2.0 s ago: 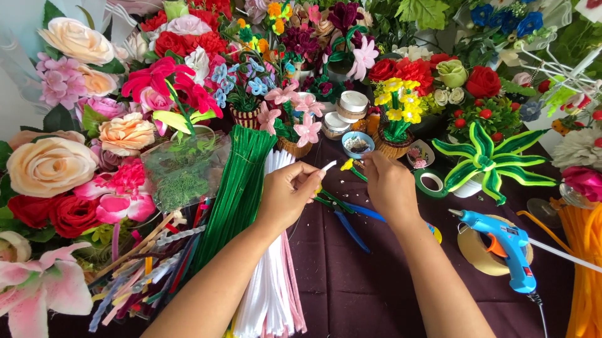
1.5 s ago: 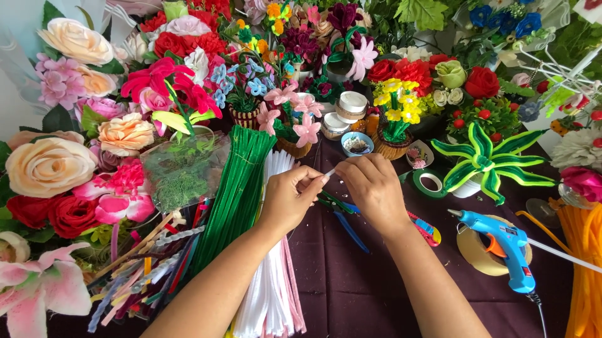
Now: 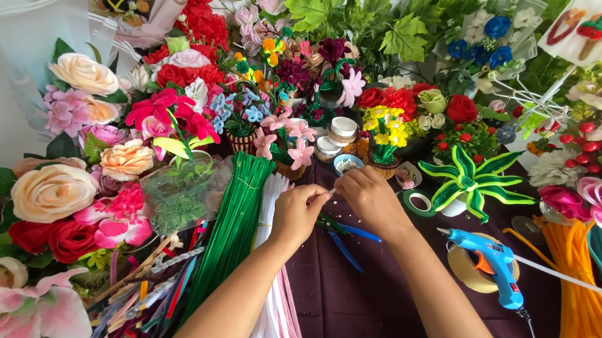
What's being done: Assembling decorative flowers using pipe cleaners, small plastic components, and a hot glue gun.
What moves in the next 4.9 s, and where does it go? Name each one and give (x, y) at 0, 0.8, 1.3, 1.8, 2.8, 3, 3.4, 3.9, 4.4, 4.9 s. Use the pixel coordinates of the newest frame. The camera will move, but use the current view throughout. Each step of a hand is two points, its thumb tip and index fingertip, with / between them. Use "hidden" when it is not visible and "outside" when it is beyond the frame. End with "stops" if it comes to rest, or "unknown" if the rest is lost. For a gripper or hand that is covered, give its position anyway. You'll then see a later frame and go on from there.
right hand: (336, 187)/(341, 185) (340, 184)/(345, 190) (334, 182)/(333, 185) (343, 187)/(340, 184) (341, 192)/(340, 189) (341, 190)/(341, 190) (341, 188)/(339, 181) (339, 188)/(339, 188) (340, 184)/(339, 183) (335, 188)/(330, 190)

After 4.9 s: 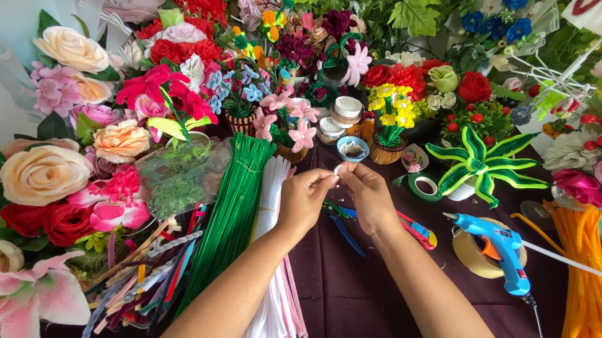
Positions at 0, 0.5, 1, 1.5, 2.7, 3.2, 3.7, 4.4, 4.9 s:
white pipe cleaner: (337, 172) (337, 176) (335, 173) (328, 177) (322, 188) (315, 181) (321, 186) stops
blue-handled cutting pliers: (343, 223) (343, 223) (343, 223) (343, 223) (350, 207) (340, 180) (335, 184) stops
left hand: (335, 176)/(339, 175) (332, 180)/(337, 179) (331, 176)/(336, 176) (329, 174)/(330, 170) (323, 173)/(323, 167) (315, 163)/(312, 157) (320, 168)/(318, 161) (321, 169)/(321, 163) (322, 172)/(323, 164)
right hand: (338, 171)/(332, 173) (343, 170)/(342, 168) (350, 164)/(345, 164) (338, 175)/(338, 170) (358, 192)/(356, 204) (336, 188)/(337, 169) (331, 189)/(329, 175) (332, 188)/(330, 178) (332, 188)/(331, 180)

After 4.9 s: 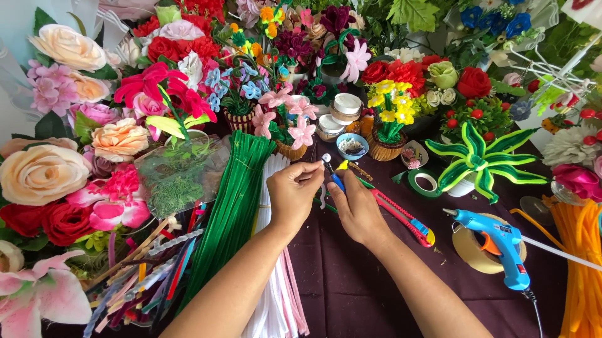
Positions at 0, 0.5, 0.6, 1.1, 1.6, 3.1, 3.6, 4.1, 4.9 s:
white pipe cleaner: (324, 186) (322, 194) (321, 196) (320, 204) (323, 210) (310, 226) stops
small white pipe cleaner coil: hidden hidden hidden hidden (315, 184) (322, 179) (331, 187) (334, 183) (337, 191)
blue-handled cutting pliers: (337, 181) (335, 190) (334, 192) (331, 195) (331, 197) (320, 239) stops
left hand: (322, 169)/(323, 161) (319, 166)/(319, 162) (318, 171)/(319, 167) (319, 177)/(317, 174) (315, 184)/(315, 178) (323, 180)/(317, 155) (326, 188)/(329, 162) (330, 181)/(332, 167) (305, 154)/(311, 150)
right hand: (332, 185)/(331, 176) (332, 196)/(332, 185) (331, 198)/(330, 188) (329, 200)/(330, 191) (329, 201)/(329, 195) (331, 193)/(329, 186) (336, 185)/(329, 189) (334, 182)/(334, 183) (334, 193)/(334, 187)

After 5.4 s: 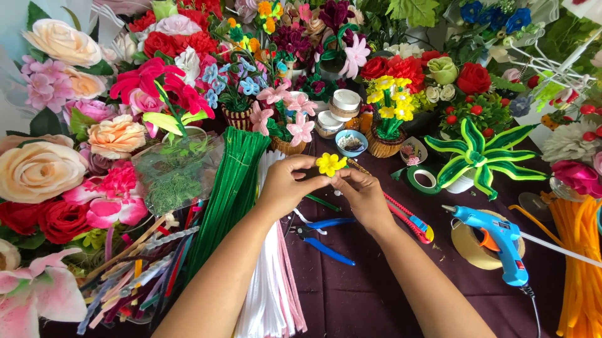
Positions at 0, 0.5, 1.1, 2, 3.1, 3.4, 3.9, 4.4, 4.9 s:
yellow pipe cleaner flower: (330, 164) (331, 163) (336, 168) (341, 190) (344, 185) (348, 187) (344, 186) (336, 181) (329, 173)
blue hot glue gun: (498, 236) (498, 236) (498, 236) (498, 236) (498, 236) (500, 237) (498, 236) (499, 209) (387, 200)
left hand: (328, 183)/(324, 162) (329, 170)/(329, 166) (335, 181)/(335, 177) (336, 195)/(341, 197) (339, 191)/(340, 181) (343, 192)/(346, 178) (339, 186)/(337, 176) (328, 183)/(338, 171) (321, 174)/(327, 162)
right hand: (330, 178)/(329, 177) (327, 180)/(329, 180) (339, 174)/(340, 171) (331, 207)/(324, 180) (487, 235)/(500, 247) (503, 259)/(524, 269) (506, 246)/(502, 269) (482, 239)/(476, 212) (382, 214)/(393, 180)

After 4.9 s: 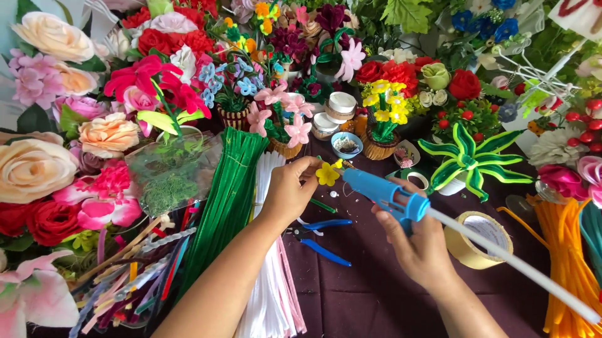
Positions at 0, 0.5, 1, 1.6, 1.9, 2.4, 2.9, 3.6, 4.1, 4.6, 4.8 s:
blue hot glue gun: (393, 200) (375, 202) (375, 202) (374, 202) (375, 201) (376, 202) (375, 202) (392, 196) (388, 194) (402, 190) (432, 196)
right hand: (381, 215)/(392, 181) (371, 221)/(377, 203) (370, 220)/(378, 199) (371, 220)/(377, 198) (372, 220)/(379, 200) (372, 220)/(379, 201) (371, 220)/(380, 199) (389, 208)/(390, 202) (385, 201)/(375, 206) (408, 195)/(389, 209) (435, 209)/(415, 203)

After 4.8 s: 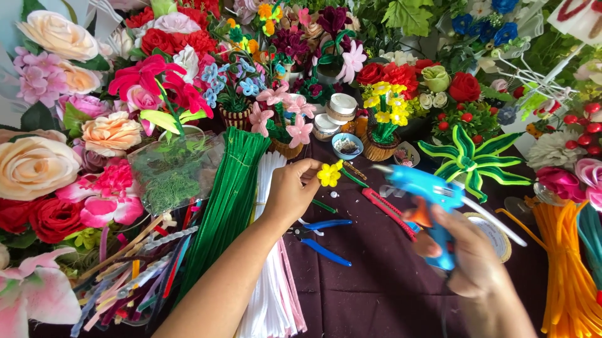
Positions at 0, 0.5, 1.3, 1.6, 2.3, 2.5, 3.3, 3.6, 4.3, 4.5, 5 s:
small white pipe cleaner coil: (333, 194) (333, 194) (333, 194) (338, 187) (353, 164) (347, 172) (342, 175) hidden hidden hidden hidden
yellow pipe cleaner flower: (328, 175) (336, 164) (329, 153) (333, 160) (330, 165) (336, 170) (339, 175) stops
blue hot glue gun: (433, 197) (504, 235) (495, 237) stops
left hand: (323, 177)/(326, 166) (331, 174)/(332, 171) (327, 161)/(331, 154) (329, 165)/(333, 161) (322, 166)/(327, 176) (329, 163)/(334, 179) (334, 170)/(335, 187) stops
right hand: (436, 211)/(416, 204) (499, 236)/(494, 263) (369, 214)/(369, 209) (331, 195)/(333, 192) (358, 163)/(360, 159) (350, 172)/(351, 168) (348, 172)/(350, 172) stops

